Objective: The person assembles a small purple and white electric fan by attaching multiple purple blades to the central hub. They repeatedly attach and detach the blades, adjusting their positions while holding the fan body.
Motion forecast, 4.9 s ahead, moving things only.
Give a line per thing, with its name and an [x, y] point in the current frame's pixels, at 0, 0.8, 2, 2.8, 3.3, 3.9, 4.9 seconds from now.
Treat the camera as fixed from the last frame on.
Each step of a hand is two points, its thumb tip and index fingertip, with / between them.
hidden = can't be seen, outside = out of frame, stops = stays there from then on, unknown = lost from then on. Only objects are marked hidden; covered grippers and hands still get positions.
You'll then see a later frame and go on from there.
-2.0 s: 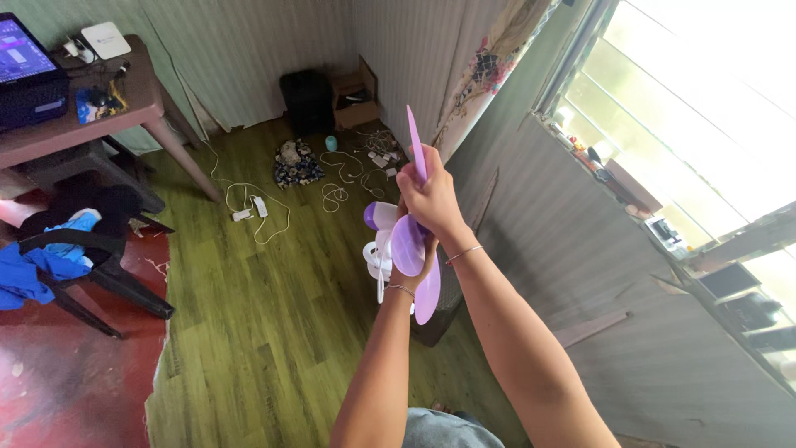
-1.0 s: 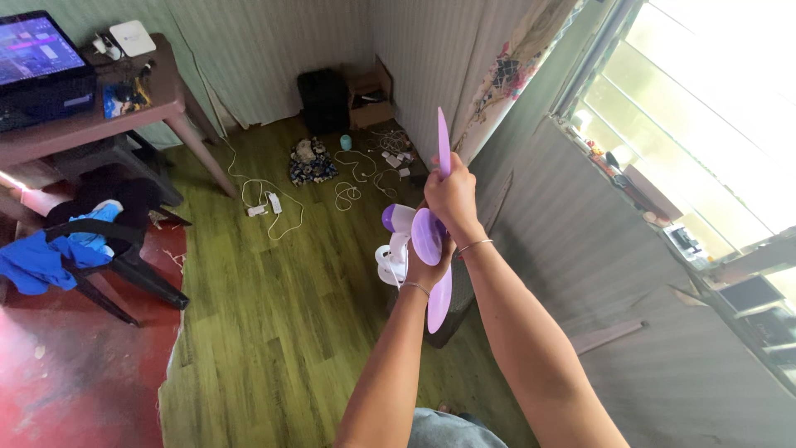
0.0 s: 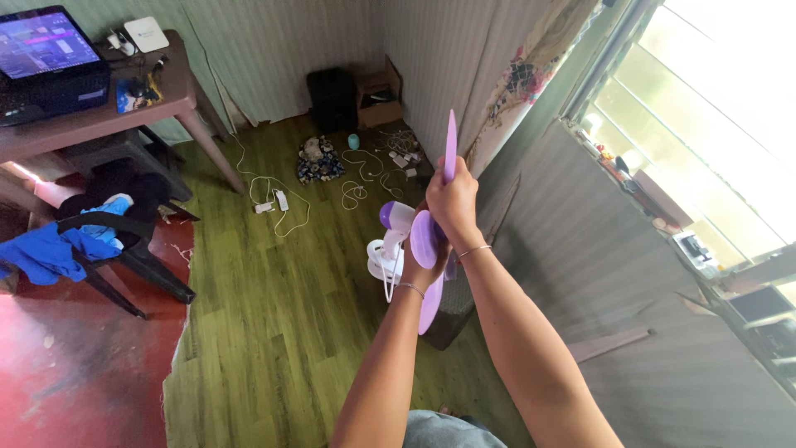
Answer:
purple and white fan body: [404, 231] [405, 238] [413, 221] [447, 206] [470, 180] [440, 191] [433, 203]
purple fan blade: [450, 147] [449, 150] [465, 132] [499, 126] [556, 149] [526, 178] [494, 127]
purple fan blade: hidden hidden hidden [424, 156] [489, 112] [449, 121] [441, 104]
purple fan blade: [424, 239] [420, 236] [412, 215] [393, 257] [401, 174] [369, 160] [397, 158]
purple fan blade: [430, 302] [432, 304] [417, 287] [443, 256] [432, 221] [387, 230] hidden
left hand: [454, 234]/[434, 201] [454, 236]/[448, 230] [459, 221]/[449, 206] [416, 197]/[441, 186] [372, 206]/[369, 186] [466, 198]/[426, 150] [453, 184]/[436, 140]
right hand: [442, 171]/[444, 162] [442, 175]/[449, 164] [449, 159]/[465, 140] [460, 130]/[470, 153] [532, 120]/[520, 144] [499, 144]/[488, 165] [465, 132]/[456, 109]

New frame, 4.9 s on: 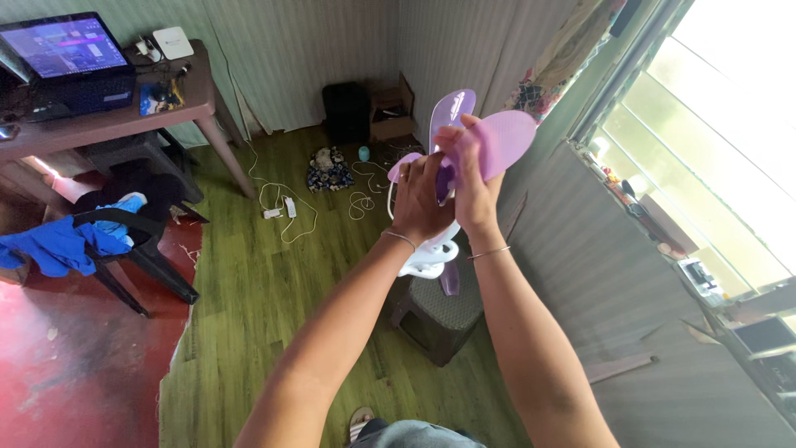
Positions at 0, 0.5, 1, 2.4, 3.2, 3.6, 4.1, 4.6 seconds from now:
purple and white fan body: [438, 212] [445, 212] [451, 218] [453, 217] [433, 188] [427, 190] [415, 197] [412, 244]
purple fan blade: [500, 141] [509, 155] [514, 142] [514, 150] [518, 179] [528, 200] [505, 238] [497, 268]
purple fan blade: [450, 117] [461, 113] [463, 123] [463, 124] [451, 132] [437, 126] [412, 129] [402, 196]
purple fan blade: [405, 167] [417, 159] [419, 173] [418, 177] [384, 161] [374, 158] [371, 168] [374, 224]
left hand: [458, 194]/[444, 151] [467, 195]/[452, 158] [476, 198]/[456, 160] [474, 200]/[459, 169] [450, 200]/[439, 166] [435, 194]/[432, 161] [426, 195]/[412, 159] [416, 251]/[400, 216]
right hand: [472, 144]/[464, 122] [482, 142]/[471, 132] [488, 136]/[476, 129] [485, 145]/[476, 130] [454, 189]/[457, 169] [459, 202]/[457, 190] [507, 203]/[508, 193] [517, 276]/[513, 272]

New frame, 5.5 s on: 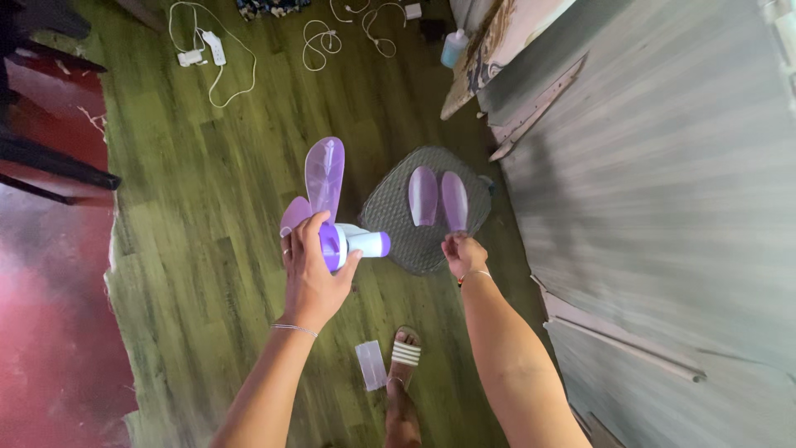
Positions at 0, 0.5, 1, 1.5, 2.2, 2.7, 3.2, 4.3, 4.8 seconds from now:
purple and white fan body: [348, 244] [359, 268] [363, 307] [339, 330] [352, 269] [384, 155] [365, 129] [342, 175] [331, 210]
purple fan blade: [454, 202] [445, 220] stops
purple fan blade: [325, 177] [339, 192] [358, 228] [379, 257] [452, 214] [448, 104] [469, 103] hidden [469, 246]
purple fan blade: [296, 217] [299, 238] [293, 272] [285, 258] [300, 126] outside outside [395, 62] [374, 118]
purple fan blade: hidden hidden hidden [256, 365] [239, 247] [275, 108] [268, 43] [288, 83] [289, 133]
left hand: [357, 254]/[325, 212] [369, 277]/[336, 236] [376, 310]/[341, 269] [381, 342]/[328, 298] [376, 318]/[325, 192] [390, 187]/[376, 75] [367, 143]/[371, 75] [332, 189]/[354, 124] [314, 216]/[337, 165]
right hand: [458, 236]/[458, 233] [453, 219]/[447, 218] [423, 239]/[408, 222] [353, 266]/[351, 264] [406, 209]/[379, 194] [413, 126]/[421, 84] [366, 166]/[361, 60] [465, 228]/[481, 213] [493, 266]/[493, 259]

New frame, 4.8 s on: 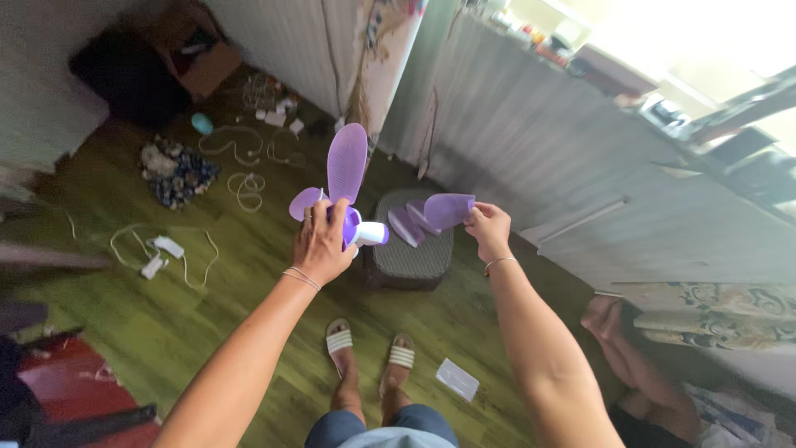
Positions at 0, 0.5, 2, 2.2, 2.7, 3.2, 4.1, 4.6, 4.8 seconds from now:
purple and white fan body: [358, 231] [354, 244] [356, 241] [354, 237] [366, 201] [387, 175] [369, 178] [384, 189] [404, 193]
purple fan blade: [449, 210] [417, 228] hidden hidden hidden [413, 219] stops
purple fan blade: [347, 163] [345, 187] [344, 181] [344, 173] [365, 133] [400, 107] [408, 99] [423, 118] [433, 123]
purple fan blade: [306, 204] [309, 218] [305, 222] [305, 217] hidden hidden [345, 139] [360, 151] [378, 164]
left hand: [350, 245]/[345, 201] [347, 260]/[342, 219] [353, 253]/[343, 212] [355, 250]/[342, 213] [365, 217]/[346, 170] [396, 178]/[340, 170] [379, 154]/[341, 161] [407, 157]/[361, 169] [424, 161]/[377, 179]
right hand: [472, 208]/[469, 206] [437, 240]/[435, 240] [362, 197]/[353, 203] [344, 206]/[339, 209] [362, 155]/[355, 169] [393, 130]/[379, 145] [401, 120]/[384, 122] [435, 178]/[409, 108] [444, 178]/[412, 128]

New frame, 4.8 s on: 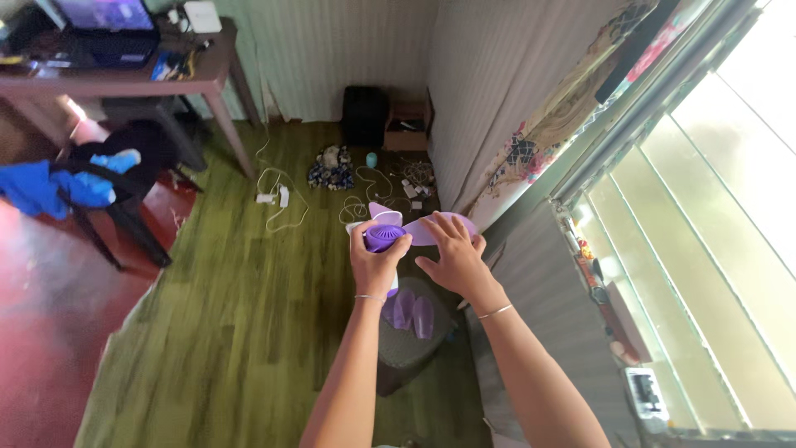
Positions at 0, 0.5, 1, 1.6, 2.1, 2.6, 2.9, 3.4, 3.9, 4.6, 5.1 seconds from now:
purple and white fan body: [383, 243] [390, 262] [350, 256] [333, 248] [343, 310] [336, 347] [331, 344] [333, 349] [335, 347] [335, 352] [365, 350]
purple fan blade: [440, 229] [420, 256] [377, 260] [399, 240] [453, 294] [424, 330] [408, 345] [406, 342] [398, 333] stops
purple fan blade: [384, 214] [382, 230] [349, 226] [322, 210] [334, 277] [322, 318] [315, 321] [319, 328] [323, 326] [328, 322] [361, 308]
left hand: [408, 236]/[379, 223] [411, 256]/[382, 238] [373, 257]/[348, 233] [349, 234]/[322, 217] [362, 306]/[328, 285] [353, 345]/[320, 332] [347, 347]/[316, 337] [349, 351]/[320, 341] [351, 346]/[324, 341] [359, 355]/[322, 341] [392, 368]/[349, 331]
right hand: [418, 264]/[424, 219] [412, 269]/[404, 246] [374, 275]/[368, 245] [387, 241]/[389, 227] [468, 263]/[463, 258] [442, 341]/[442, 336] [424, 358]/[424, 354] [424, 359]/[425, 352] [421, 340]/[419, 336] [382, 324]/[372, 317] [385, 325]/[364, 331]

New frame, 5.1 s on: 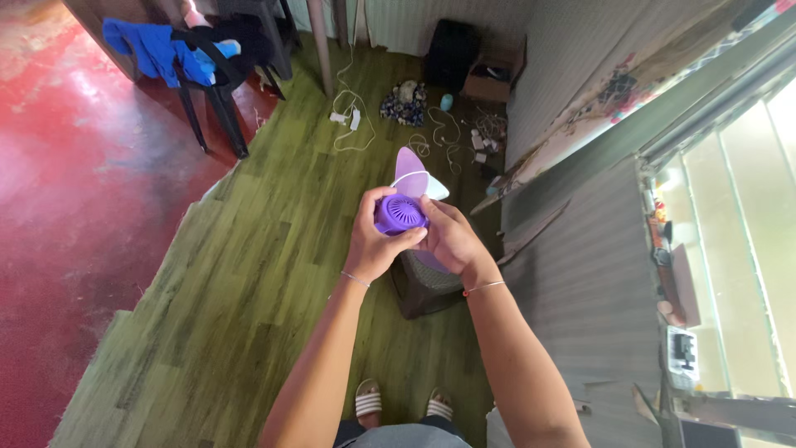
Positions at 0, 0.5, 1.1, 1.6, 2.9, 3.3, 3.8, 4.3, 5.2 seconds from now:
purple and white fan body: [402, 214] [443, 258] [479, 268] [456, 222] [450, 191] [451, 203] [446, 211] [446, 214] [441, 217]
purple fan blade: [410, 172] [424, 180] [444, 204] [491, 124] [554, 146] [561, 181] [552, 194] [556, 204] [543, 195]
left hand: [423, 232]/[393, 191] [433, 207]/[424, 196] [395, 165]/[396, 153] [396, 181]/[394, 172] [486, 170]/[462, 153] [479, 190]/[465, 161] [470, 195]/[459, 176] [476, 194]/[462, 177] [469, 194]/[451, 177]
right hand: [426, 199]/[404, 204] [445, 212]/[429, 215] [482, 231]/[462, 231] [479, 167]/[468, 171] [505, 200]/[523, 140] [485, 191]/[491, 168] [478, 194]/[484, 181] [482, 195]/[489, 184] [474, 193]/[479, 183]

